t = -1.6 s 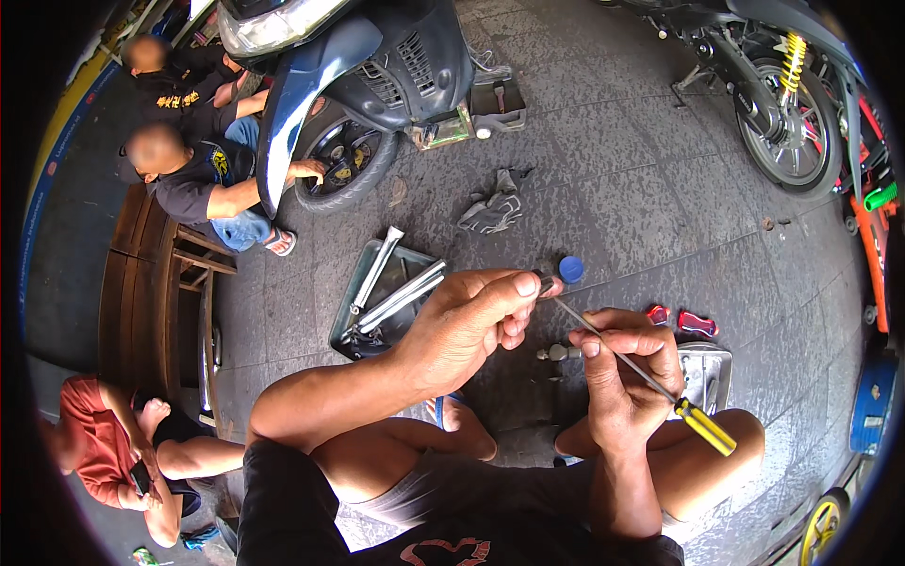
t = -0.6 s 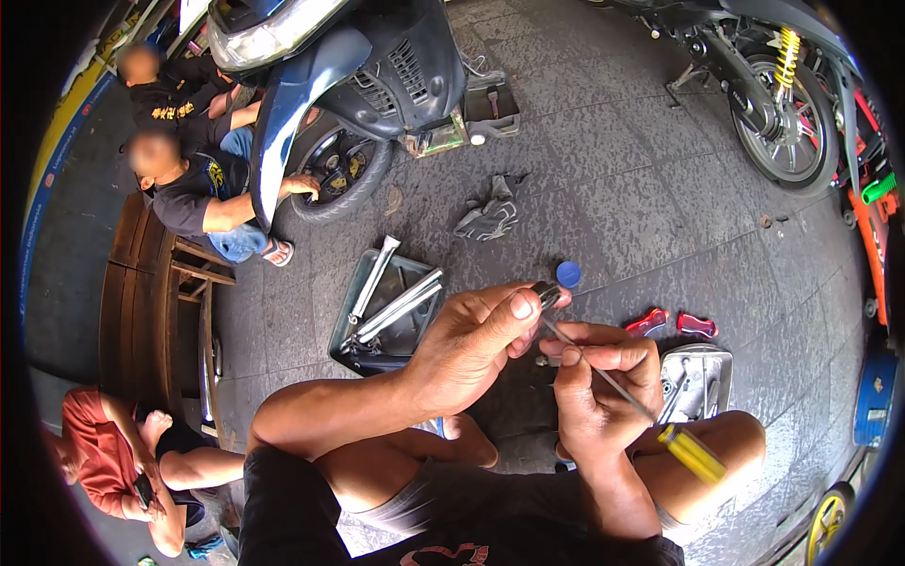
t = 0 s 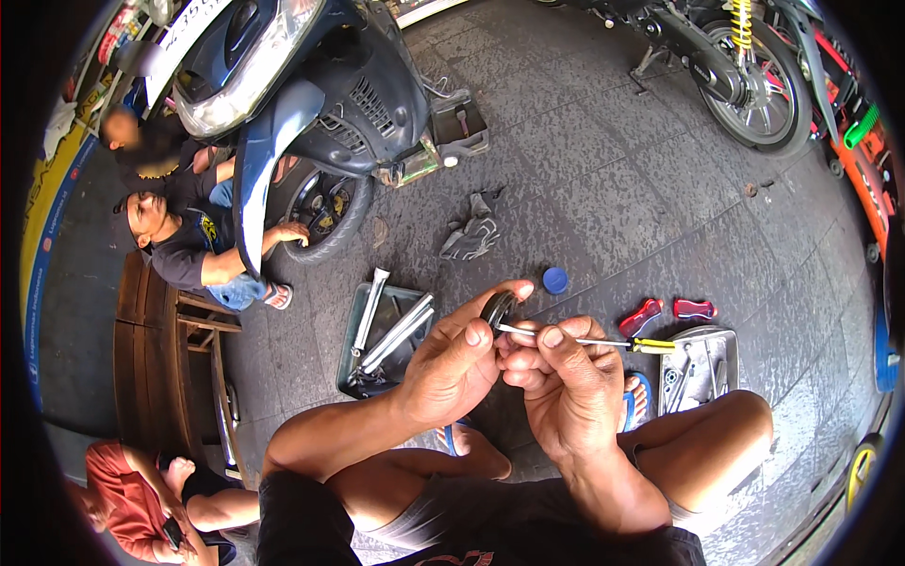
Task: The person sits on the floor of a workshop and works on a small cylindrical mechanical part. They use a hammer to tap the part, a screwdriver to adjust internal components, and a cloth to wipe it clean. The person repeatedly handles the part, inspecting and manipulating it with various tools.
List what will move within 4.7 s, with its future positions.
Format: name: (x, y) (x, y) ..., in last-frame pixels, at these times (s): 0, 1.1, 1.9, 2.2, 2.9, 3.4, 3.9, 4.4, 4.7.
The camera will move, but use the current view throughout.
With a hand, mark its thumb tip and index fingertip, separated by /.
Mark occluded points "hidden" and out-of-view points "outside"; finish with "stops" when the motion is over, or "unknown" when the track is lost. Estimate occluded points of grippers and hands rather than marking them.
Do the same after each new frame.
yellow-handled screwdriver: (601, 342) (637, 336) (667, 314) (669, 315) (610, 305) (560, 320) (587, 345) (630, 410) (624, 424)
black ring-shaped seal: (498, 310) (512, 330) (480, 302) (488, 331) (487, 329) (487, 329) hidden hidden hidden
black ring-shaped seal: hidden hidden hidden hidden hidden (440, 332) (487, 343) (498, 361) (490, 358)
left hand: (470, 323)/(526, 289) (523, 357)/(519, 298) (496, 317)/(482, 297) (505, 342)/(492, 328) (421, 352)/(426, 345) (446, 346)/(433, 334) (500, 374)/(468, 307) (501, 396)/(483, 323) (497, 397)/(478, 317)
right hand: (557, 332)/(555, 325) (581, 319)/(592, 318) (618, 305)/(628, 304) (615, 311)/(626, 309) (572, 310)/(582, 308) (521, 323)/(535, 318) (546, 338)/(554, 334) (546, 374)/(568, 374) (536, 385)/(560, 386)

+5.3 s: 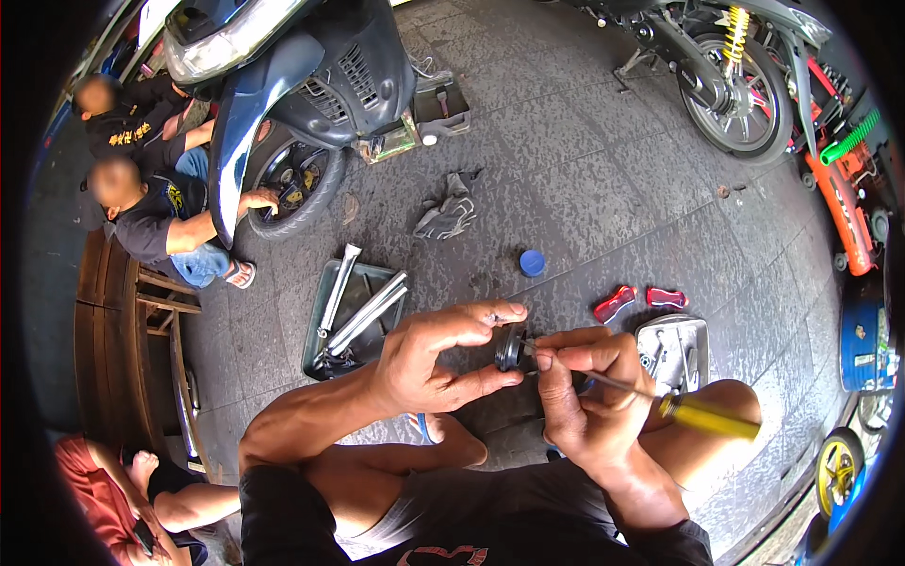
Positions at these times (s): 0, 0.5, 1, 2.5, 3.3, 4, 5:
yellow-handled screwdriver: (648, 395) (638, 336) (646, 396) (635, 309) (647, 323) (626, 316) (635, 304)
black ring-shaped seal: (511, 348) (505, 338) (509, 326) (514, 285) (497, 300) (496, 294) hidden
left hand: (508, 382)/(489, 328) (513, 379)/(478, 310) (528, 361)/(485, 321) (512, 304)/(503, 255) (463, 288)/(514, 271) (466, 279)/(510, 267) (562, 293)/(567, 305)
right hand: (543, 359)/(570, 354) (562, 341)/(576, 340) (550, 348)/(578, 347) (594, 281)/(588, 292) (565, 306)/(582, 307) (558, 297)/(567, 303) (586, 293)/(589, 302)

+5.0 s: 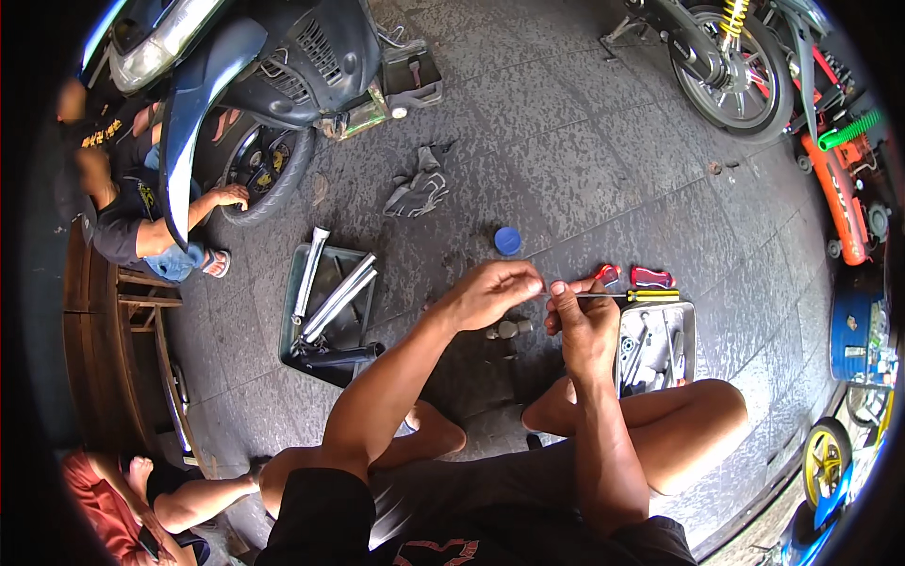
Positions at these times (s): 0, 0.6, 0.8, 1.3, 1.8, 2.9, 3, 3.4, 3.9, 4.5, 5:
yellow-handled screwdriver: (615, 296) (628, 279) (606, 270) (595, 240) (800, 365) (633, 343) (627, 342) hidden hidden hidden hidden
black and grey cloth: hidden hidden hidden hidden hidden (619, 284) (613, 280) (589, 293) (565, 265) (602, 256) (572, 285)
left hand: (535, 281)/(541, 292) (468, 230)/(462, 217) (450, 193)/(445, 176) (435, 171)/(417, 167) (447, 226)/(435, 212) (599, 280)/(613, 291) (593, 275)/(603, 282) (574, 279)/(572, 274) (545, 272)/(577, 268) (538, 279)/(550, 277) (533, 256)/(538, 276)
right hand: (560, 283)/(564, 291) (579, 259)/(584, 273) (560, 258)/(567, 272) (543, 227)/(548, 238) (776, 322)/(759, 315) (626, 306)/(606, 308) (628, 309)/(599, 311) (639, 387)/(649, 385) (577, 248)/(581, 250) (611, 246)/(597, 249) (624, 267)/(606, 264)

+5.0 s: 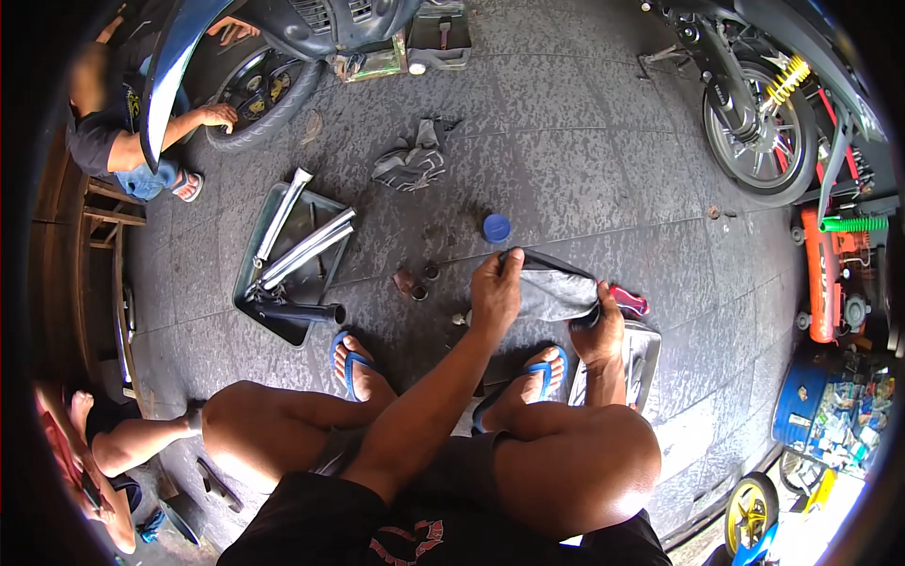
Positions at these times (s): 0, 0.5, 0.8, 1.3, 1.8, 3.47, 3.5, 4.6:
black ring-shaped seal: (419, 291) (419, 291) (419, 291) (419, 291) (419, 291) (412, 292) (417, 284) (465, 361)
black and grey cloth: (552, 290) (577, 306) (583, 284) (594, 299) (588, 324) (604, 337) (605, 337) (553, 351)
left hand: (520, 252)/(520, 274) (552, 271)/(550, 267) (583, 262)/(580, 262) (632, 324)/(630, 305) (588, 283)/(580, 290) (419, 295)/(402, 277) (429, 290)/(411, 272) (467, 312)/(505, 284)
right hand: (607, 284)/(590, 277) (609, 309)/(586, 289) (605, 306)/(589, 296) (585, 296)/(560, 281) (588, 305)/(564, 289) (621, 331)/(601, 322) (623, 325)/(602, 316) (519, 372)/(519, 356)

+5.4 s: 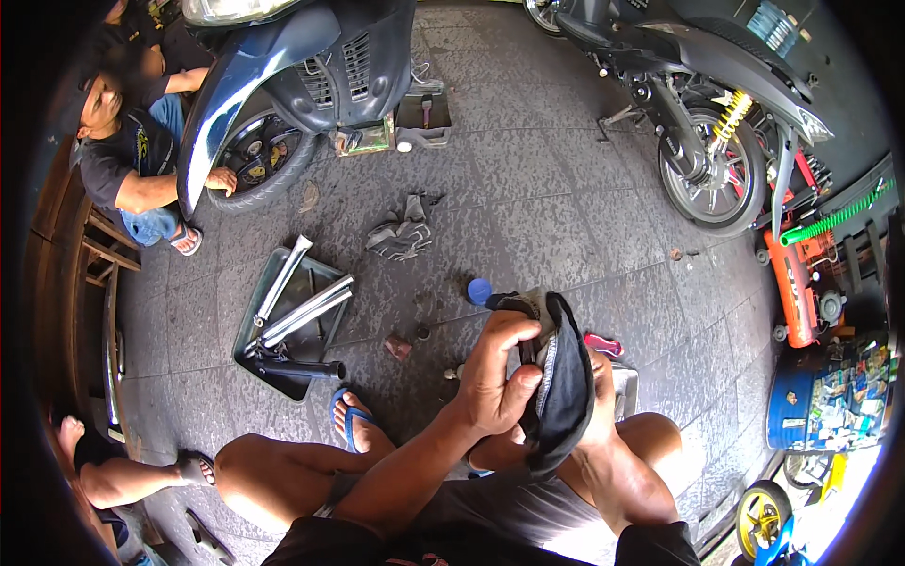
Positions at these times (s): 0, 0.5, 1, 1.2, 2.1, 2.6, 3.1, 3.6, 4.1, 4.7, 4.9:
black ring-shaped seal: (529, 351) (486, 330) (520, 329) (554, 324) (576, 334) (531, 324) (594, 329) (579, 341) (586, 346) (595, 352) (597, 353)
black and grey cloth: (557, 379) (585, 369) (549, 375) (562, 386) (569, 403) (579, 396) (560, 394) (554, 376) (534, 372) (533, 372) (562, 376)
left hand: (542, 377)/(534, 322) (467, 322)/(520, 307) (507, 339)/(534, 327) (542, 368)/(549, 322) (542, 371)/(544, 329) (461, 320)/(525, 336) (542, 389)/(543, 341) (538, 355)/(540, 329) (521, 353)/(522, 335) (512, 351)/(514, 329) (545, 375)/(547, 331)
right hand: (546, 374)/(542, 359) (574, 341)/(569, 327) (513, 409)/(525, 384) (559, 379)/(553, 365) (568, 354)/(555, 349) (570, 377)/(560, 349) (544, 399)/(546, 394) (536, 383)/(536, 375) (528, 365)/(522, 352) (532, 368)/(525, 356) (555, 370)/(548, 361)

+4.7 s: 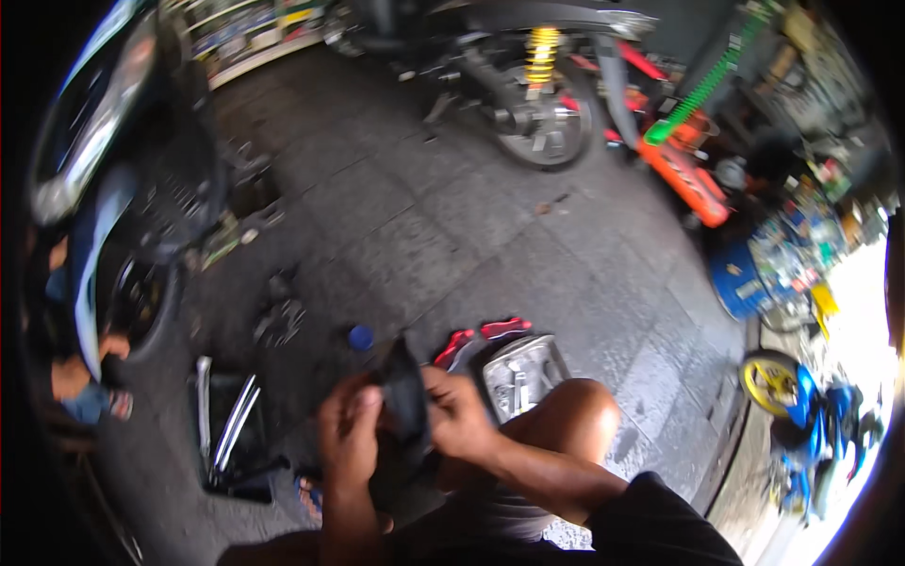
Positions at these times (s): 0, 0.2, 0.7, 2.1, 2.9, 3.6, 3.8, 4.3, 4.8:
black ring-shaped seal: (333, 396) (333, 396) (333, 396) (333, 396) (348, 391) (368, 384) (374, 389) (357, 404) hidden
black and grey cloth: (404, 403) (433, 396) (433, 399) (441, 403) (467, 388) (405, 418) (420, 424) (407, 404) (349, 376)
left hand: (375, 393)/(374, 370) (413, 403)/(396, 362) (418, 405)/(399, 361) (431, 402)/(416, 358) (350, 389)/(335, 388) (395, 391)/(389, 365) (402, 399)/(387, 359) (383, 412)/(373, 384) (314, 347)/(340, 357)
right hand: (403, 400)/(390, 392) (423, 394)/(413, 388) (416, 387)/(412, 383) (446, 389)/(433, 379) (446, 356)/(432, 349) (403, 401)/(392, 393) (410, 387)/(401, 380) (402, 408)/(388, 401) (352, 401)/(340, 388)

